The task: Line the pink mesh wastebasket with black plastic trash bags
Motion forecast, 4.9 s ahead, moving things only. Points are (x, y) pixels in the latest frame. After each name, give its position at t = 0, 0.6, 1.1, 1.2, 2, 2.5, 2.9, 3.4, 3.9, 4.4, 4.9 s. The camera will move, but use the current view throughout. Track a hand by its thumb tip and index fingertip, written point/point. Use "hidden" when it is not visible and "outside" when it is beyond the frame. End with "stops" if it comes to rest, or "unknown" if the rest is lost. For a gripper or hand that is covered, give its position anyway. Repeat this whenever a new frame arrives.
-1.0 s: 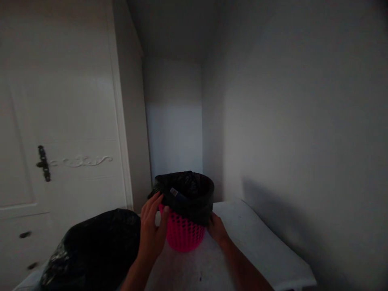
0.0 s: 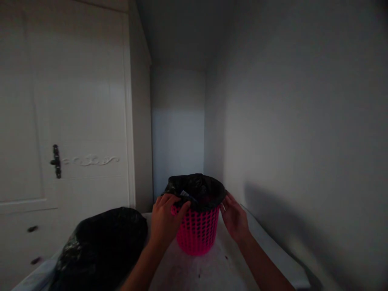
black trash bag with rubbish: (195, 192) (192, 192) (190, 190) (190, 189) (185, 192) (185, 192) (183, 190) (187, 191) (183, 193) (183, 195) (186, 190)
left hand: (187, 202)/(182, 202) (191, 192)/(181, 200) (186, 196)/(183, 196) (188, 201)/(184, 200) (153, 200)/(159, 201) (161, 197)/(159, 192) (159, 182)/(156, 174) (171, 172)/(171, 164) (170, 186)/(176, 174) (175, 175)/(172, 160) (163, 165)/(162, 168)
right hand: (227, 199)/(226, 191) (216, 200)/(218, 190) (225, 193)/(224, 194) (224, 188)/(223, 190) (198, 173)/(195, 174) (205, 179)/(200, 180) (209, 187)/(202, 189) (201, 175)/(198, 178) (190, 167)/(186, 170) (177, 163)/(176, 159) (198, 178)/(189, 169)

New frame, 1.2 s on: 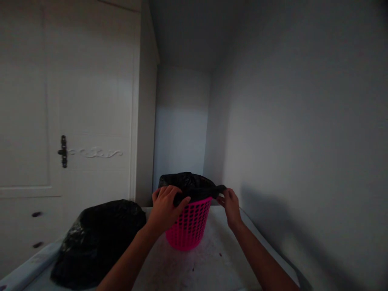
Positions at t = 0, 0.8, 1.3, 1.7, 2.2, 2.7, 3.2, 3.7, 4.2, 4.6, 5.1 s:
black trash bag with rubbish: (189, 187) (184, 189) (184, 189) (182, 187) (186, 189) (182, 190) (182, 192) (185, 186) (190, 187) (188, 182) (189, 186)
left hand: (187, 197)/(183, 196) (153, 195)/(158, 196) (160, 193)/(159, 187) (159, 178)/(158, 170) (171, 169)/(172, 161) (170, 182)/(177, 171) (176, 172)/(174, 157) (165, 161)/(164, 164) (187, 171)/(186, 171) (161, 154)/(160, 154) (176, 171)/(177, 167)
right hand: (222, 188)/(220, 190) (198, 172)/(195, 173) (204, 178)/(199, 178) (207, 186)/(200, 188) (201, 174)/(197, 176) (190, 165)/(187, 168) (178, 161)/(178, 157) (198, 176)/(189, 167) (198, 171)/(190, 164) (210, 179)/(202, 173) (220, 200)/(207, 177)

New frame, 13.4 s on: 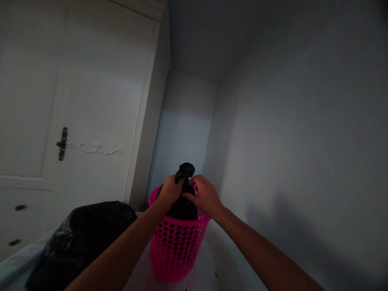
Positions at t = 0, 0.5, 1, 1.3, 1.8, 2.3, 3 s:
pink mesh wastebasket: (177, 239) (177, 239) (177, 239) (176, 237) (178, 224) (180, 223) (181, 222)
black trash bag with rubbish: (181, 202) (169, 198) (171, 201) (173, 185) (216, 203) (247, 217) (244, 239)
left hand: (184, 178)/(185, 183) (158, 174)/(161, 177) (160, 182)/(152, 172) (165, 233)/(140, 210) (172, 247)/(159, 221) unknown
right hand: (186, 192)/(189, 187) (212, 199)/(213, 205) (170, 211)/(168, 195) (185, 172)/(184, 173) unknown

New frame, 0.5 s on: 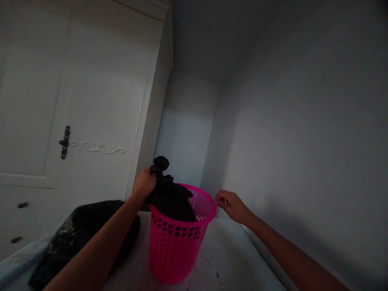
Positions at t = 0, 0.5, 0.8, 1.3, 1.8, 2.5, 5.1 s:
pink mesh wastebasket: (178, 239) (178, 239) (180, 238) (181, 225) (183, 223) (186, 219) (183, 245)
black trash bag with rubbish: (172, 199) (174, 202) (176, 186) (218, 205) (249, 218) (246, 239) (246, 239)
left hand: (160, 174)/(163, 178) (163, 183)/(154, 172) (168, 234)/(143, 211) (174, 248)/(161, 222) unknown
right hand: (214, 200)/(216, 206) (172, 211)/(170, 195) (187, 173)/(186, 173) unknown

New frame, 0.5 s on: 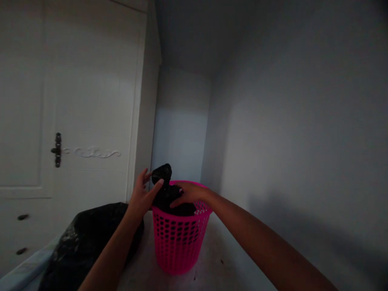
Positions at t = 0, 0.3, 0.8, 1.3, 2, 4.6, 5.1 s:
pink mesh wastebasket: (180, 232) (181, 233) (182, 221) (184, 219) (186, 216) (185, 240) (185, 240)
black trash bag with rubbish: (173, 200) (174, 184) (217, 198) (248, 208) (247, 228) stops
empty black trash bag: (90, 244) (90, 244) (90, 244) (90, 244) (90, 244) hidden (197, 215)
left hand: (161, 182)/(152, 173) (170, 231)/(143, 211) (178, 243)/(163, 220) unknown
right hand: (173, 209)/(170, 193) (185, 170)/(184, 171) unknown

